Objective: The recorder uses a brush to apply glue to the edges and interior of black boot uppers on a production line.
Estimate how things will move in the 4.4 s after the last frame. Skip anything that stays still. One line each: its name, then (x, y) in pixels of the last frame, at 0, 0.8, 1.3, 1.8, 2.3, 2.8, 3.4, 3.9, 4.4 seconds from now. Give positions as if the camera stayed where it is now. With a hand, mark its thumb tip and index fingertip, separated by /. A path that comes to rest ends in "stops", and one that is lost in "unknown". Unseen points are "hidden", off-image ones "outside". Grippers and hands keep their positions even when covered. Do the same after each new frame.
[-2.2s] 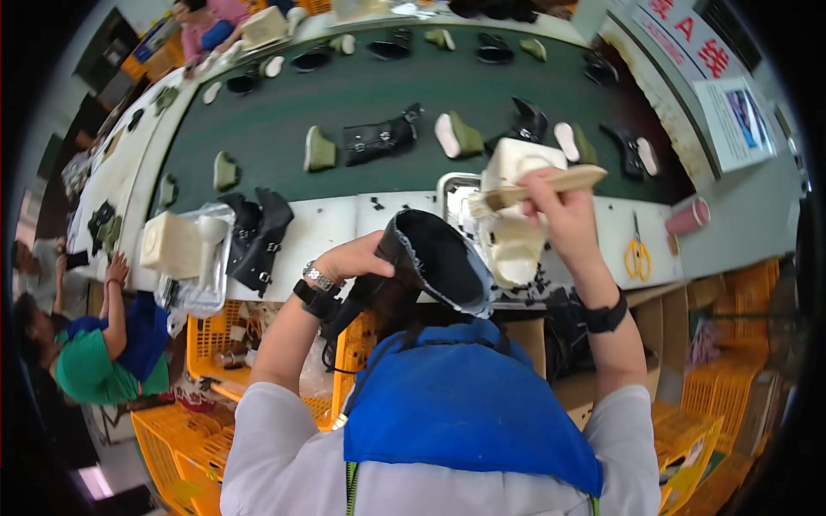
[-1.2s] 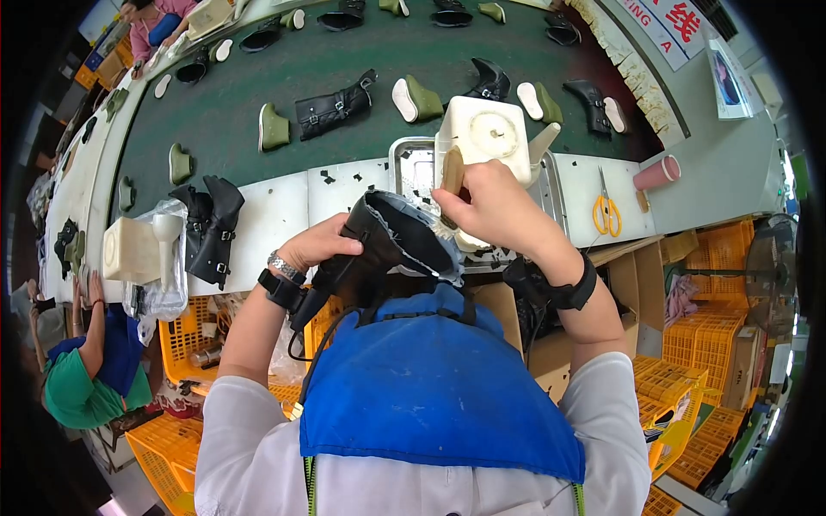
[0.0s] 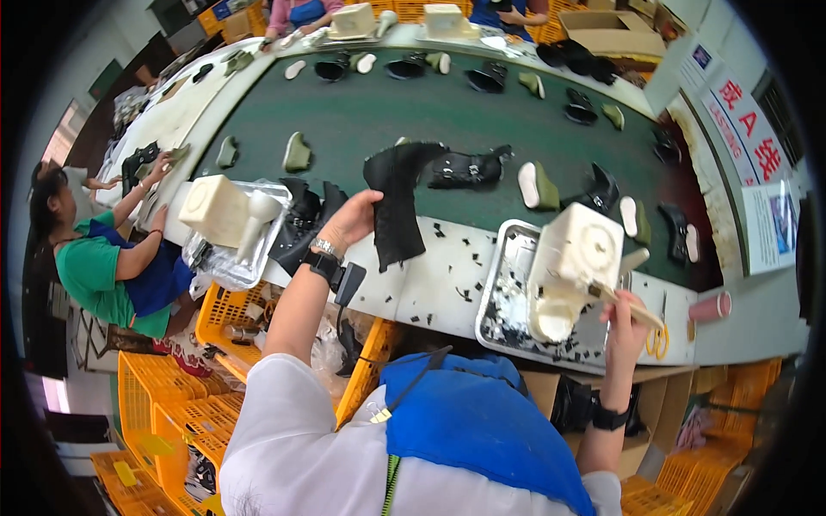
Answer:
wooden glue brush: (625, 304) (612, 344) (618, 309) (565, 286) (529, 268) (447, 256) (467, 259) (494, 285) (485, 277)
black buckled boot upper: (398, 200) (353, 156) (372, 157) stops
black buckled boot upper: (348, 346) (348, 346) (348, 346) (348, 346) (348, 346) (348, 346) (348, 346) (348, 346) (318, 326)
left hand: (384, 193)/(398, 194) (379, 170)/(366, 148) (427, 172)/(422, 135) (343, 380)/(325, 364) (329, 359)/(312, 352) (353, 345)/(347, 341) (337, 357)/(338, 355) (363, 374)/(358, 366) (300, 333)/(304, 330)
right hand: (621, 300)/(617, 292) (608, 334)/(606, 329) (615, 304)/(613, 291) (569, 292)/(564, 273) (525, 265)/(519, 249) (446, 255)/(449, 244) (466, 259)/(466, 250) (490, 280)/(488, 273) (480, 266)/(473, 273)

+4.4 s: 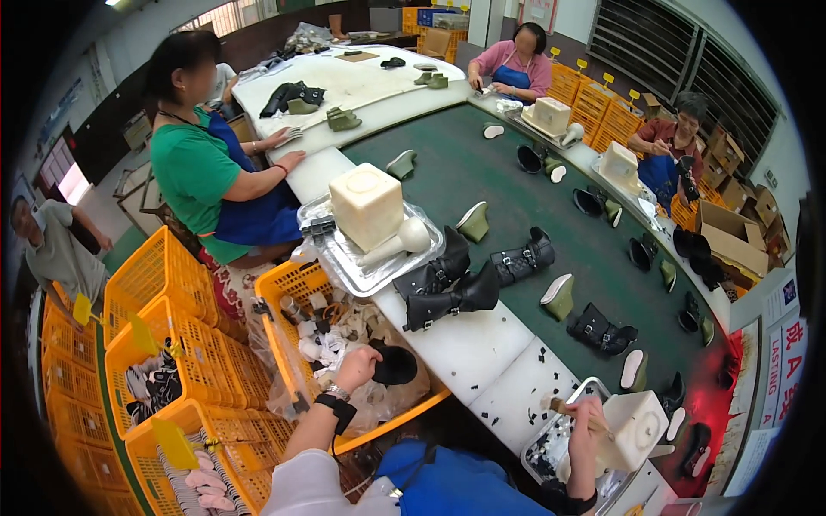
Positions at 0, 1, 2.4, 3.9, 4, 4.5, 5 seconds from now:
wooden glue brush: (577, 414) (568, 405) (588, 476) (622, 440) (624, 434) (622, 430) (612, 436)
black buckled boot upper: (394, 365) (560, 370) (535, 405) (558, 431) (558, 430) (558, 418) (568, 402)
left hand: (374, 361)/(379, 360) (535, 408)/(562, 354) (533, 406)/(539, 392) (528, 451)/(572, 402) (527, 451)/(569, 402) (526, 436)/(570, 398) (539, 411)/(581, 393)
right hand: (579, 405)/(569, 407) (556, 400)/(550, 398) (588, 470)/(581, 479) (618, 431)/(614, 435) (618, 428)/(616, 430) (619, 423)/(613, 430) (610, 430)/(604, 431)

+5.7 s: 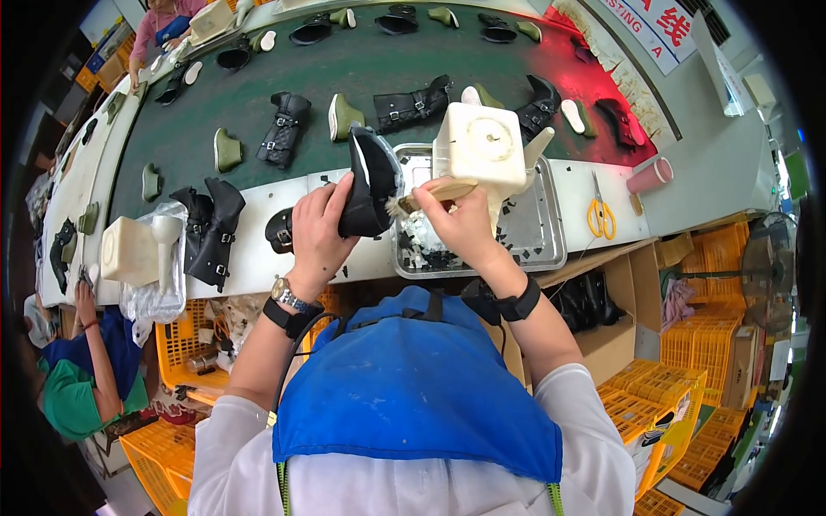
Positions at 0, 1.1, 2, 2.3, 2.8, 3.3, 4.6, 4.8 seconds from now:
wooden glue brush: (432, 195) (489, 154) (476, 136) (386, 154) (417, 170) (426, 161) (470, 170) (484, 181)
black buckled boot upper: (364, 191) (339, 174) (350, 222) (375, 240) (369, 244) (358, 231) (248, 145) (207, 105)
left hand: (351, 226)/(350, 175) (339, 208)/(314, 163) (319, 228)/(351, 191) (341, 245)/(371, 214) (338, 250)/(362, 220) (331, 241)/(346, 208) (262, 153)/(225, 140) (215, 112)/(183, 99)
right hand: (418, 192)/(420, 194) (470, 149)/(465, 151) (457, 126)/(448, 130) (369, 160)/(374, 157) (399, 177)/(420, 180) (406, 167)/(419, 172) (455, 155)/(452, 159) (465, 165)/(463, 171)

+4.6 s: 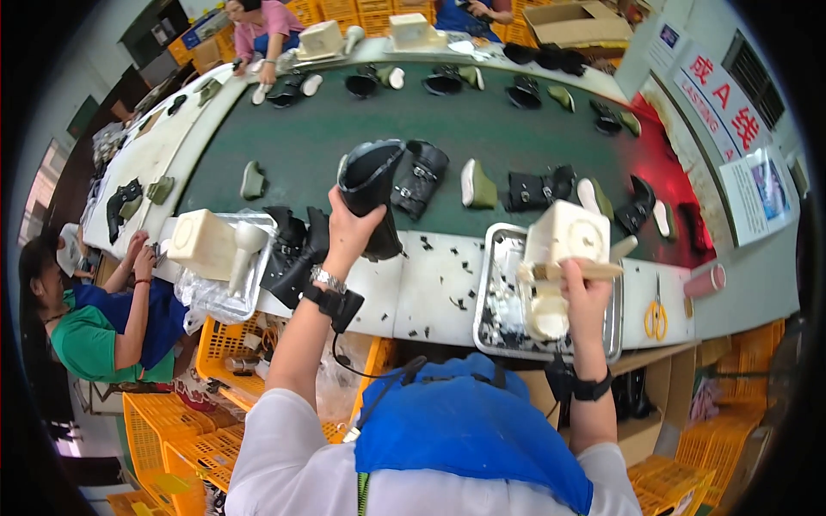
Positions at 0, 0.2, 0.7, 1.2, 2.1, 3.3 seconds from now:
wooden glue brush: (570, 271) (575, 277) (577, 313) (605, 294) (584, 316) (562, 309)
black buckled boot upper: (370, 191) (330, 133) (316, 164) (324, 175) stops
left hand: (386, 205)/(349, 179) (339, 144)/(307, 119) (313, 178)/(316, 157) (305, 168)/(309, 137) (438, 353)/(450, 326) (445, 379)/(466, 361)
right hand: (570, 263)/(564, 264) (574, 272)/(570, 275) (577, 308)/(575, 314) (609, 287)/(600, 291) (589, 313)/(586, 310) (592, 375)/(589, 371)

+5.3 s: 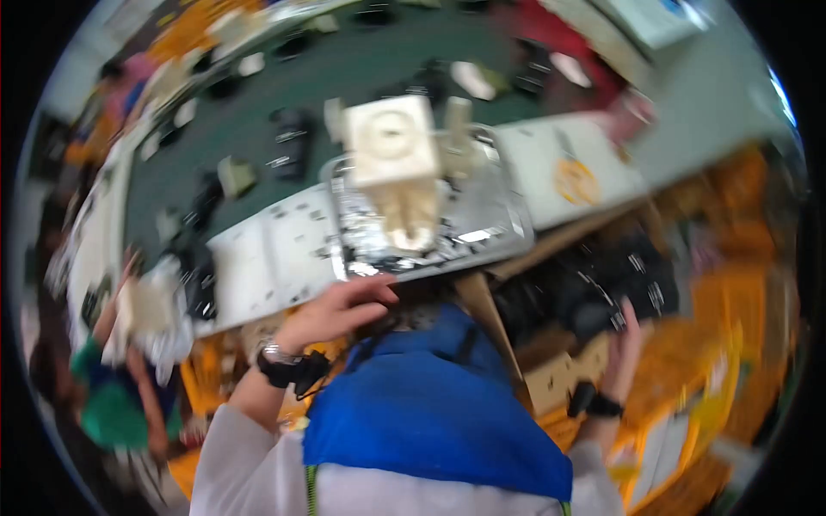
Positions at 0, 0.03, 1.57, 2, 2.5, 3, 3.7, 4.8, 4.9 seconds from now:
pair of black boot uppers: (612, 286) (613, 280) (586, 288) (530, 295) (503, 279) (476, 246) (572, 286) (562, 303) (562, 303)
yellow-handled scissors: (573, 173) (573, 173) (573, 173) (573, 173) (573, 173) (563, 173) (598, 396) (569, 395) (569, 394)
left hand: (381, 313)/(394, 279) (378, 306)/(393, 267) (534, 276)/(536, 275) (485, 309)/(497, 290) (443, 306)/(450, 288) (407, 293)/(411, 271) (523, 283)/(527, 263) (514, 299)/(518, 280) (514, 299)/(517, 280)
right hand: (623, 301)/(620, 290) (620, 298)/(616, 285) (601, 307)/(609, 296) (557, 297)/(548, 292) (568, 190)/(567, 178) (557, 186)/(565, 179) (574, 398)/(598, 374) (542, 394)/(562, 370) (543, 393)/(564, 372)

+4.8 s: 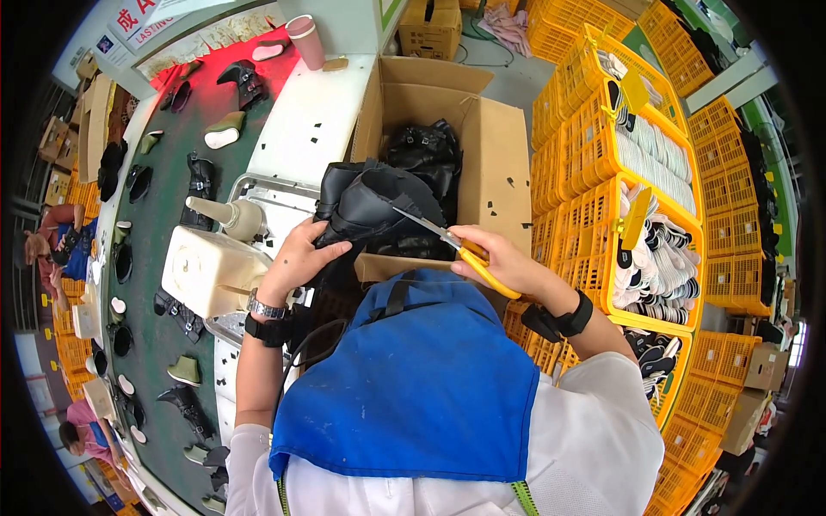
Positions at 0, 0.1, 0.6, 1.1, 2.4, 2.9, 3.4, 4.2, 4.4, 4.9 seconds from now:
pair of black boot uppers: (368, 210) (368, 211) (370, 213) (374, 217) (393, 255) (396, 264) (394, 268) (394, 272) (391, 272) (327, 258)
yellow-handled scissors: (460, 250) (459, 250) (460, 251) (463, 249) (479, 238) (484, 247) (477, 244) (476, 226) (495, 179) (401, 129)
left hand: (348, 248)/(341, 233) (348, 248)/(340, 233) (348, 250)/(341, 234) (353, 255)/(346, 239) (342, 286)/(359, 268) (344, 301)/(360, 284) (343, 301)/(360, 282) (347, 302)/(361, 281) (347, 304)/(360, 282) (306, 305)/(304, 289)
right hand: (452, 272)/(447, 239) (452, 269)/(451, 237) (450, 266)/(452, 239) (453, 266)/(456, 246) (481, 251)/(464, 226) (483, 257)/(466, 232) (471, 260)/(460, 244) (474, 248)/(462, 226) (488, 210)/(483, 186) (413, 150)/(407, 126)

